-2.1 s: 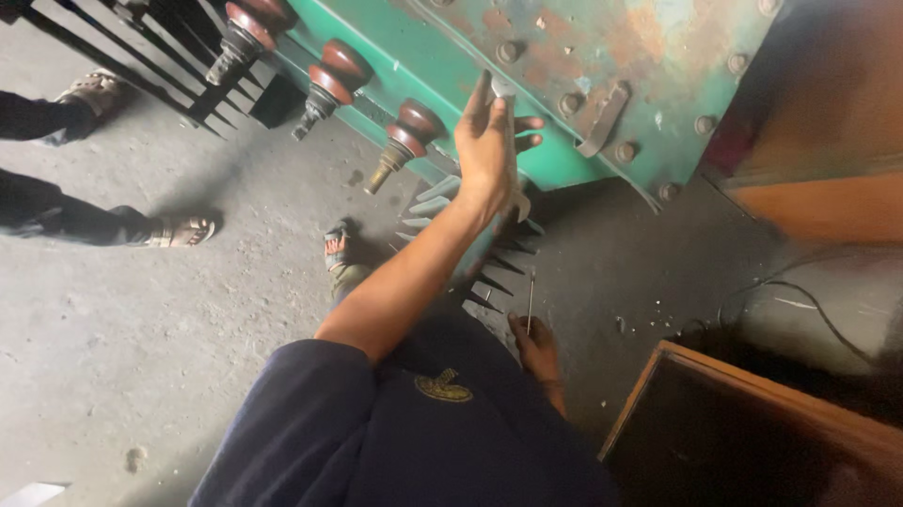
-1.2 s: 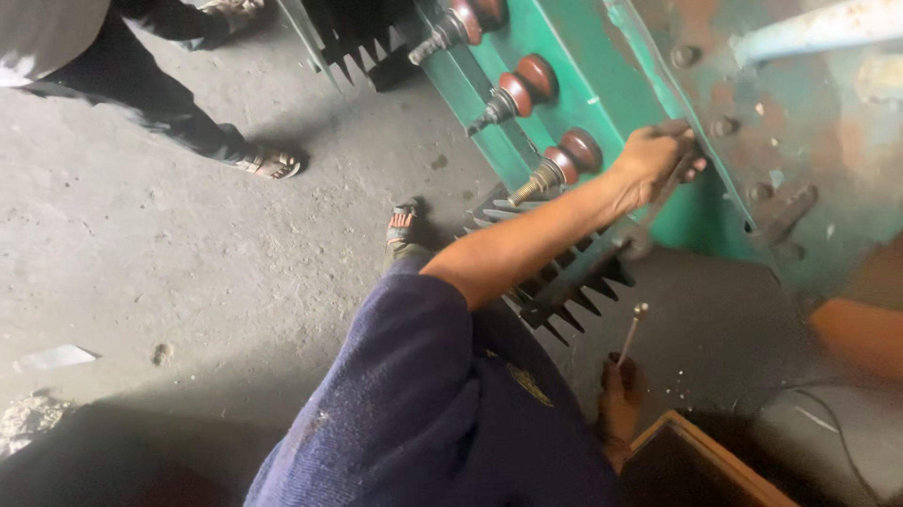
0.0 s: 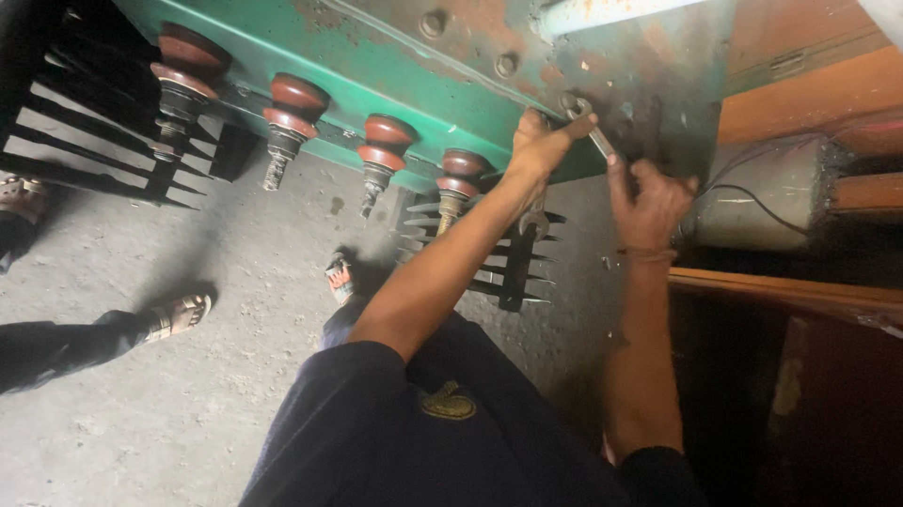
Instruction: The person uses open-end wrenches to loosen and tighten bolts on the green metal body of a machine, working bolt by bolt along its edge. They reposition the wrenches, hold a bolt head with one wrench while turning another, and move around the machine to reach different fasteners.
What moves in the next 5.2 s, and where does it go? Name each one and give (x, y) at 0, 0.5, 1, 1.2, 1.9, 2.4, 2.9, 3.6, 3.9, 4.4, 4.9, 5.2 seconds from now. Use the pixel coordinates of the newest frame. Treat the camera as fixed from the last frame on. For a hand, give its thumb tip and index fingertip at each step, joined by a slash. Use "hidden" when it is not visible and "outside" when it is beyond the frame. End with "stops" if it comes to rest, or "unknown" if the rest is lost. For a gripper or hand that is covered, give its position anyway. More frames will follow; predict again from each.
steel open-end wrench: (538, 190) (532, 201) (538, 176) (536, 176) (555, 193) (525, 193) (493, 158) (575, 165) (556, 178) (531, 151) (495, 77) (535, 117)
shiny steel open-end wrench: (607, 152) (623, 131) (623, 102) (616, 129) (595, 161) (635, 106) (683, 30) (587, 153) (591, 153) (632, 91) (603, 44) (587, 31)
rusty hex bolt: (571, 103) (571, 100) (559, 85) (553, 83) (573, 99) (571, 95) (559, 95) (574, 102) (575, 104) (583, 93) (554, 37) (537, 21)
left hand: (595, 118)/(570, 107) (584, 109)/(570, 107) (583, 99)/(558, 92) (588, 99)/(556, 91) (596, 95)/(581, 85) (587, 105)/(569, 84) (530, 112)/(539, 128) (557, 134)/(551, 111) (552, 124)/(563, 117) (543, 136)/(548, 121) (511, 66)/(509, 60) (516, 64)/(531, 73)
right hand: (615, 158)/(633, 183) (641, 116)/(640, 141) (615, 108)/(647, 115) (608, 125)/(640, 140) (587, 161)/(608, 183) (655, 75)/(663, 106) (691, 8)/(703, 10) (605, 149)/(606, 173) (614, 146)/(614, 170) (642, 45)/(648, 81) (625, 7)/(630, 31) outside/(618, 21)

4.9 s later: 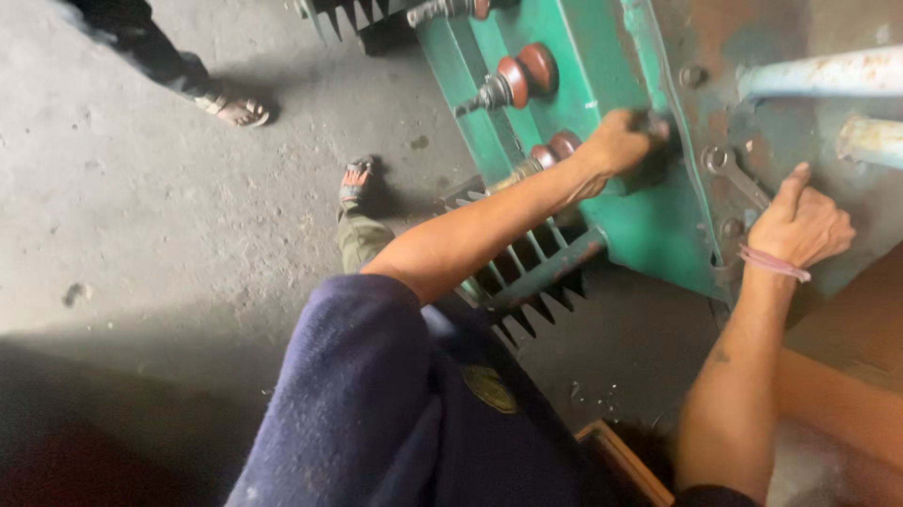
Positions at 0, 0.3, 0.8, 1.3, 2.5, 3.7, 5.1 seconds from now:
steel open-end wrench: (649, 138) (655, 194) (665, 186) (665, 195) (668, 190) (673, 196) (720, 212)
shiny steel open-end wrench: (755, 194) (750, 173) (763, 178) (779, 183) (779, 179) (794, 175) (868, 195)
rusty hex bolt: (717, 159) (714, 136) (730, 143) (751, 144) (749, 139) (767, 133) (861, 153)
left hand: (671, 139)/(672, 136) (679, 136)/(684, 155) (690, 127)/(697, 157) (708, 132)/(698, 169) (708, 121)/(705, 161) (712, 117)/(710, 161) (767, 132)/(779, 167)
right hand: (802, 176)/(785, 204) (797, 159)/(783, 187) (808, 167)/(797, 189) (824, 165)/(807, 196) (819, 164)/(802, 194) (835, 158)/(821, 194) (895, 171)/(897, 181)

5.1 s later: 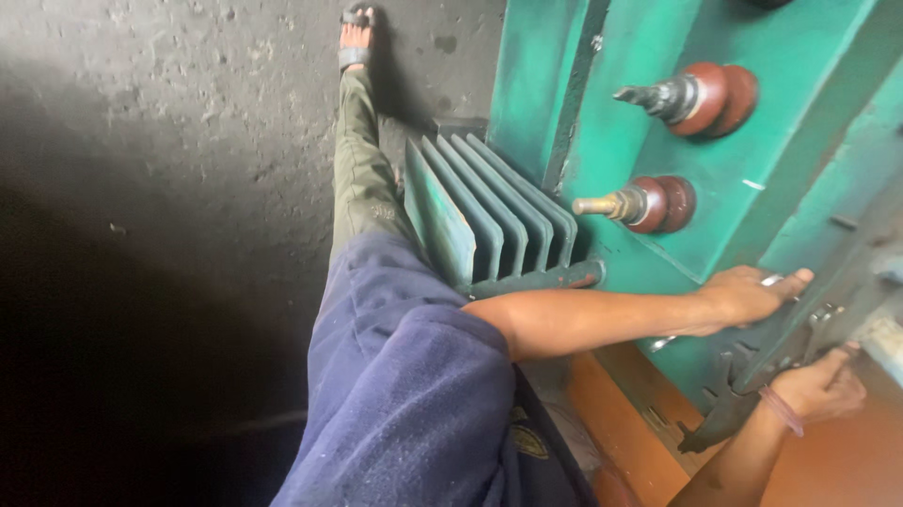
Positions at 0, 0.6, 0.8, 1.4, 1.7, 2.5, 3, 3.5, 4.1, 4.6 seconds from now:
steel open-end wrench: (717, 311) (696, 289) (699, 290) (698, 286) (689, 287) (656, 287) (670, 290) (663, 281) (667, 266) (662, 265)
shiny steel open-end wrench: (811, 352) (785, 314) (787, 313) (782, 317) (773, 323) (757, 305) (759, 304) (762, 301) (759, 280) (758, 273)
rusty hex bolt: (824, 315) (789, 272) (793, 272) (790, 276) (776, 278) (753, 259) (757, 256) (759, 251) (756, 232) (756, 224)
left hand: (811, 277)/(784, 303) (795, 255)/(770, 279) (789, 255)/(750, 286) (786, 248)/(757, 278) (785, 238)/(759, 266) (766, 234)/(736, 271) (760, 246)/(750, 267) (760, 229)/(737, 257) (768, 219)/(751, 239) (769, 216)/(759, 232)
right hand: (847, 350)/(835, 352) (828, 326)/(803, 327) (817, 329)/(807, 319) (804, 324)/(782, 316) (803, 336)/(806, 320) (806, 317)/(769, 325) (806, 310)/(777, 319) (808, 304)/(779, 313) (808, 284)/(777, 295) (806, 275)/(775, 287)

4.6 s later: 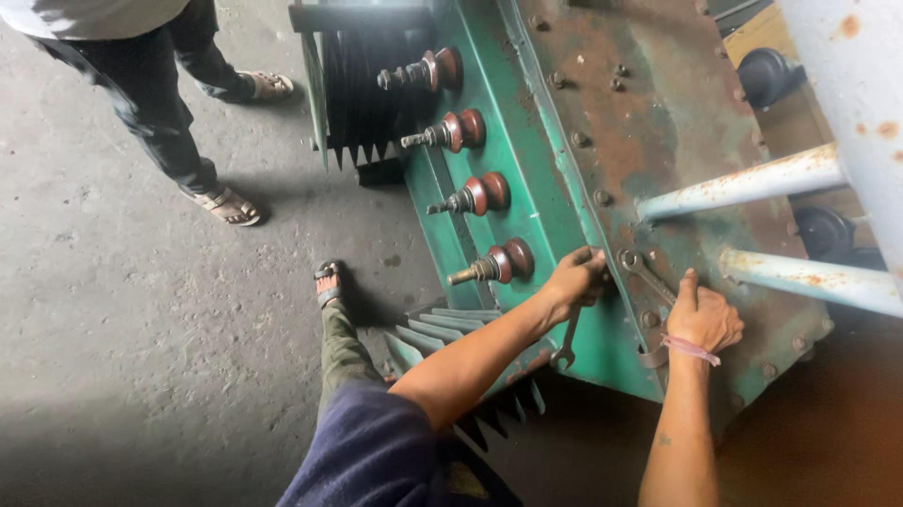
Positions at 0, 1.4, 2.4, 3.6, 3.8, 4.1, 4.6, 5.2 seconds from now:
steel open-end wrench: (574, 317) (556, 309) (569, 296) (559, 294) (553, 297) (524, 285) (530, 83) (540, 66)
shiny steel open-end wrench: (665, 292) (648, 280) (661, 274) (642, 270) (627, 264) (621, 260) (630, 285) (634, 297)
rusty hex bolt: (631, 261) (626, 255) (629, 248) (620, 246) (612, 243) (609, 243) (616, 258) (617, 266)
left hand: (607, 247)/(613, 260) (593, 238)/(608, 264) (606, 225)/(617, 252) (602, 225)/(609, 250) (600, 229)/(607, 246) (556, 207)/(567, 225) (615, 107)/(592, 110) (627, 67)/(597, 97)
right hand: (688, 273)/(689, 296) (677, 266)/(673, 285) (687, 260)/(687, 277) (670, 255)/(670, 270) (657, 248)/(653, 267) (652, 246)/(646, 268) (659, 270)/(657, 288) (663, 280)/(660, 305)

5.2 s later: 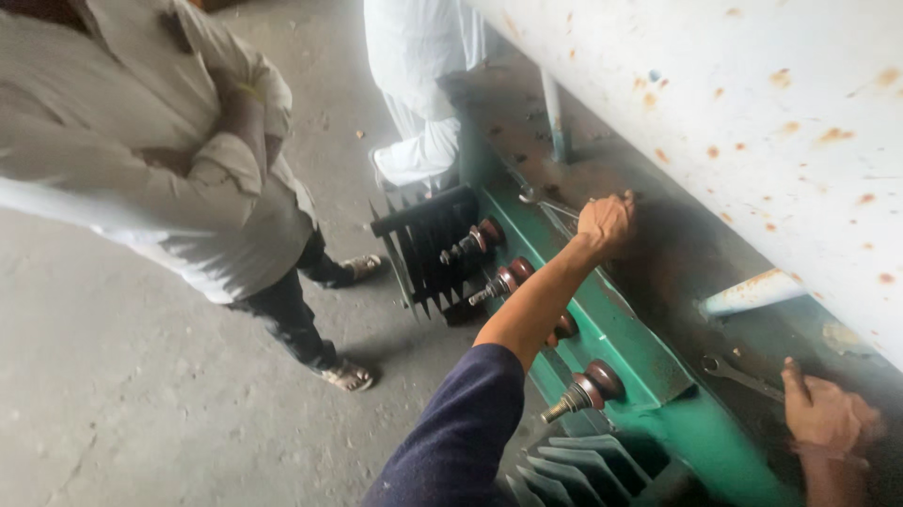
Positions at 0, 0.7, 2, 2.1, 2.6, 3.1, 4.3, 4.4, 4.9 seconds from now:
steel open-end wrench: (564, 210) (588, 459) (693, 457) (696, 472) (718, 506) hidden (675, 487) (678, 495) (665, 503)
shiny steel open-end wrench: (762, 387) (750, 389) outside outside (778, 496) (751, 502) (801, 500) outside (713, 490)
rusty hex bolt: (761, 432) (761, 432) (761, 432) (761, 432) (759, 438) (776, 443) (745, 432) (745, 432) (731, 434)
left hand: (639, 189)/(624, 216) (647, 440)/(637, 403) (709, 401)/(700, 376) (723, 410)/(718, 392) (767, 454)/(704, 411) (774, 440)/(742, 419) (732, 422)/(721, 433) (734, 427)/(718, 440) (754, 458)/(723, 443)
right hand: (786, 361)/(801, 390) (730, 386)/(783, 389) outside outside (761, 501)/outside outside outside outside (719, 506)/(702, 499)

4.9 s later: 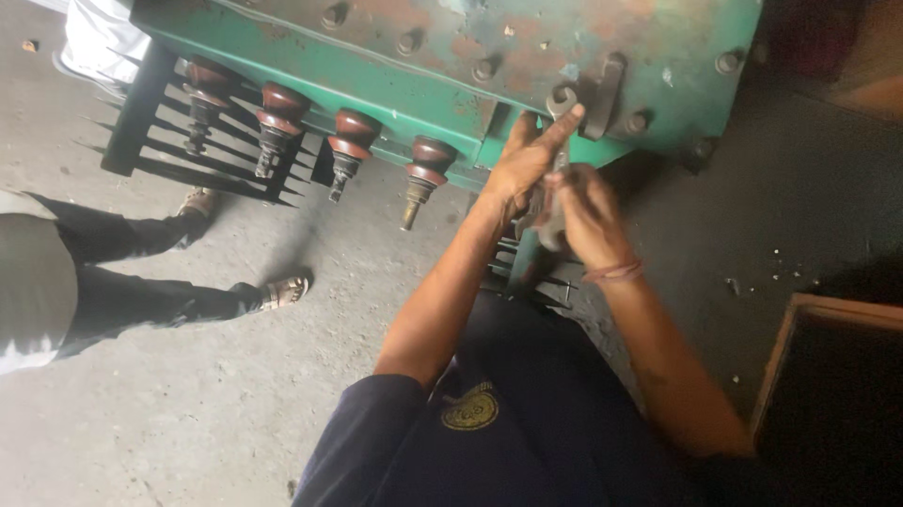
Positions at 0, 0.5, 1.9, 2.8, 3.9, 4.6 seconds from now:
steel open-end wrench: (533, 204) (561, 184) (570, 147) (571, 151) (570, 174) (537, 169)
shiny steel open-end wrench: (556, 166) (608, 159) outside outside (706, 125) (559, 163)
rusty hex bolt: (562, 97) hidden (597, 34) (607, 28) (584, 80) (574, 87)
left hand: (578, 109)/(558, 112) (595, 105)/(593, 74) (597, 65)/(594, 61) (594, 46)/(590, 61) (572, 113)/(572, 93) (558, 118)/(561, 102)
right hand: (564, 177)/(553, 180) (598, 150)/(590, 150) outside outside (720, 114)/(723, 106) (570, 178)/(567, 204)

